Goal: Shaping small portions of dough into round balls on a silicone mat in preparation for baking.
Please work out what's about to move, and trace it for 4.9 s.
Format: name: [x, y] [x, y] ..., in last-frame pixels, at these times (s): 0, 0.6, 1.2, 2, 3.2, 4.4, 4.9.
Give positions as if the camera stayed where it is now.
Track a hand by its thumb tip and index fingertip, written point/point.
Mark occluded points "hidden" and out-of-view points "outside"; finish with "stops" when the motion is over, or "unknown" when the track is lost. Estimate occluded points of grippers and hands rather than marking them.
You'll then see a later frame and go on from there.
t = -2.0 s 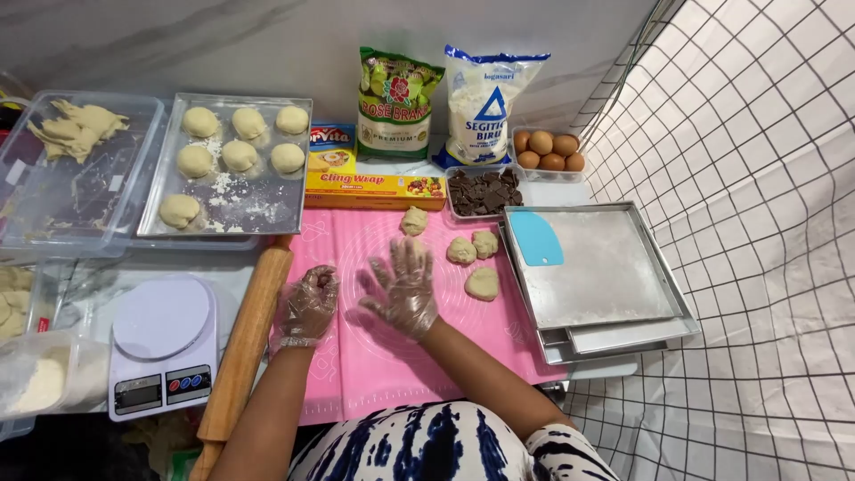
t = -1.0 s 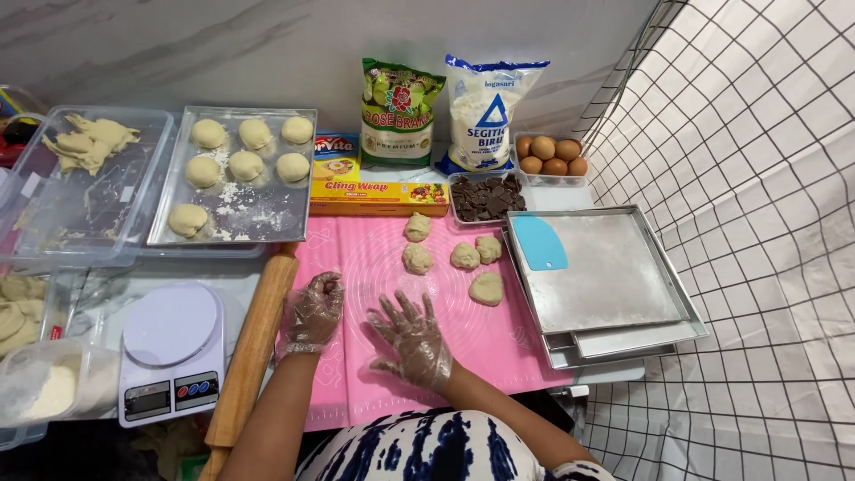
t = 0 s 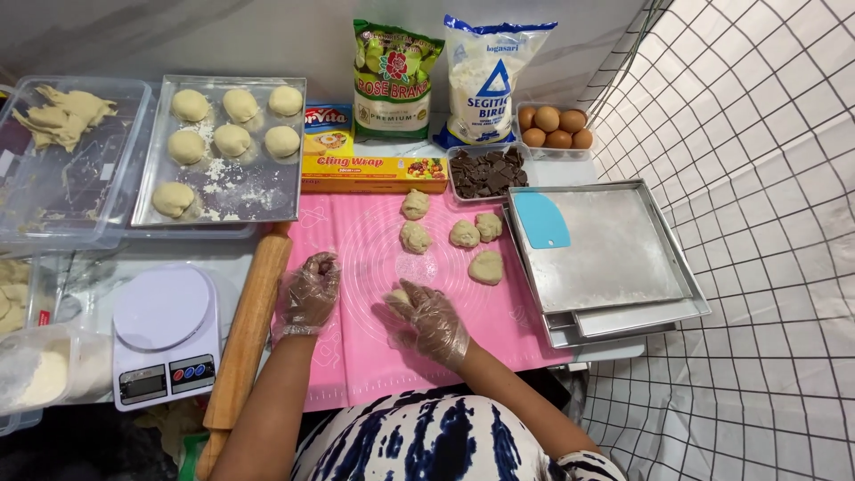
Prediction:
small pale dough ball: [398, 302] [404, 294] [393, 287] [423, 305] [423, 300] [412, 296] [408, 299]
left hand: [334, 263]/[330, 260] [355, 272]/[350, 257] [387, 293]/[382, 260] [425, 306]/[411, 284] [399, 300]/[405, 290] [421, 309]/[414, 278] [420, 305]/[413, 274]
right hand: [388, 334]/[391, 296] [409, 304]/[414, 279] [391, 311]/[394, 269] [417, 320]/[434, 286] [414, 319]/[426, 280] [404, 315]/[410, 275] [408, 305]/[412, 271]

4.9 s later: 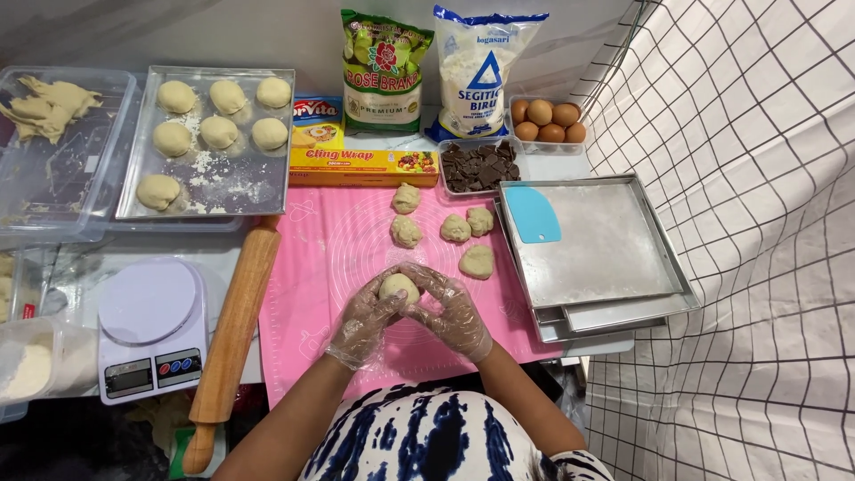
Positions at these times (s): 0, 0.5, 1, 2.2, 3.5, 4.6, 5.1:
left hand: [409, 298]/[403, 267] [385, 296]/[391, 279] [393, 301]/[401, 289] [351, 279]/[347, 251] [327, 273]/[324, 254] [328, 277]/[325, 259] [323, 282]/[321, 266]
right hand: [396, 296]/[400, 263] [400, 291]/[398, 268] [402, 293]/[399, 277] [394, 311]/[401, 276] [366, 288]/[373, 241] [352, 366]/[339, 309] [354, 306]/[353, 257]

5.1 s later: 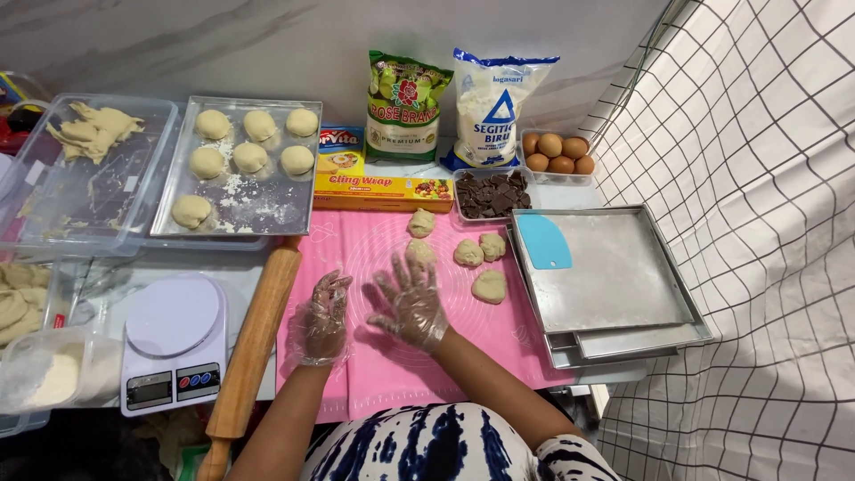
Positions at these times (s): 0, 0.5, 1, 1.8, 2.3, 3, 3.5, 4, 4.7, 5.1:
left hand: [336, 301]/[334, 286] [339, 305]/[337, 289] [339, 297]/[338, 279] [338, 293]/[338, 275] [341, 293]/[339, 276] [341, 293]/[339, 275] [308, 302]/[329, 277] [303, 299]/[332, 270] [304, 300]/[332, 272] [289, 375]/[317, 308]
right hand: [366, 325]/[367, 277] [407, 340]/[415, 290] [360, 345]/[360, 292] [387, 302]/[395, 260] [406, 354]/[406, 304] [380, 374]/[371, 327] [384, 307]/[392, 262] [411, 324]/[415, 285] [405, 346]/[398, 310] [409, 342]/[403, 305]

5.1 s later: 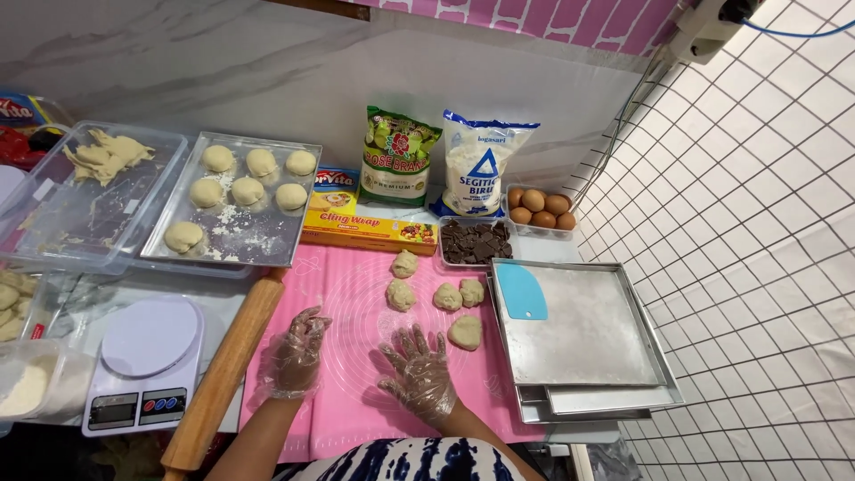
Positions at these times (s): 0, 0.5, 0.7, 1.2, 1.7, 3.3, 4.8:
left hand: [249, 408]/[286, 341] [302, 332]/[315, 322] [312, 329]/[314, 319] [318, 325]/[317, 309] [320, 325]/[322, 314] [316, 328]/[315, 312] [312, 327]/[315, 314]
right hand: [380, 384]/[378, 345] [378, 381]/[377, 343] [378, 390]/[372, 353] [370, 370]/[370, 334] [394, 365]/[402, 330] [359, 357]/[376, 317] [378, 339]/[395, 296]

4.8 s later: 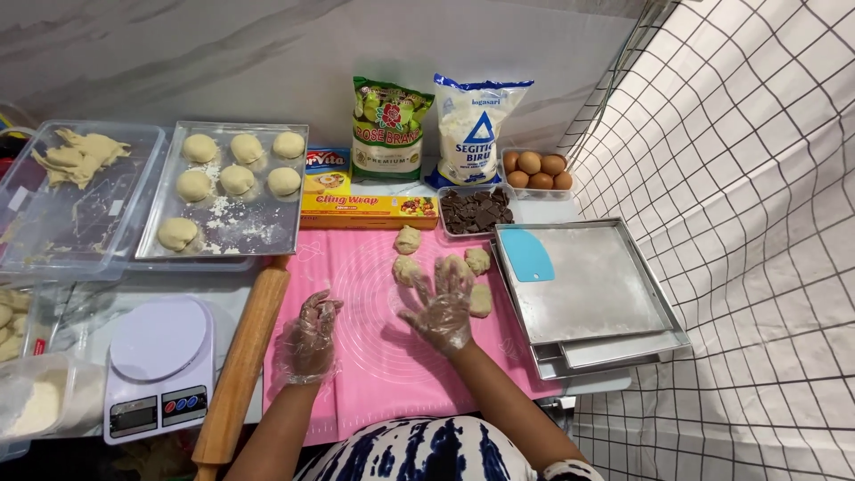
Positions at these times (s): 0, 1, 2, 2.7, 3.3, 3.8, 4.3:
left hand: [331, 311]/[332, 297] [322, 314]/[319, 294] [327, 318]/[327, 305] [326, 322]/[328, 302] [298, 326]/[321, 302] [308, 324]/[319, 298] [306, 323]/[327, 299]
right hand: [395, 316]/[408, 273] [357, 343]/[359, 291] [345, 363]/[343, 314] [372, 320]/[384, 275] [431, 344]/[442, 302] [353, 396]/[351, 342] [475, 309]/[462, 285]

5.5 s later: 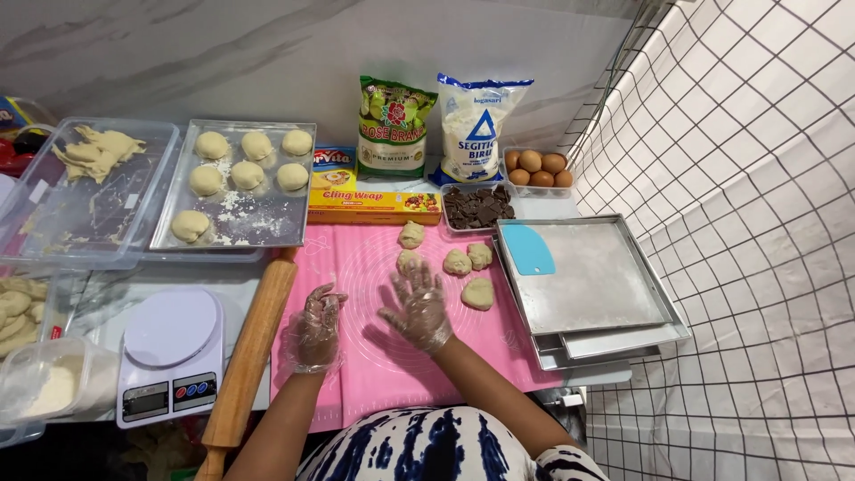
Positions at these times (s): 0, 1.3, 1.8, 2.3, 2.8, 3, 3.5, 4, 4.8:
left hand: [332, 298]/[333, 287] [335, 301]/[330, 284] [335, 302]/[330, 283] [318, 309]/[334, 292] [329, 308]/[339, 298] [296, 317]/[328, 296] [325, 310]/[332, 292] [318, 316]/[329, 295] [312, 321]/[330, 297]
right hand: [380, 314]/[388, 271] [378, 394]/[370, 344] [393, 321]/[405, 282] [400, 373]/[403, 355] [401, 318]/[390, 290] [355, 370]/[347, 318] [420, 325]/[431, 287] [360, 381]/[347, 332] [350, 341]/[355, 295]

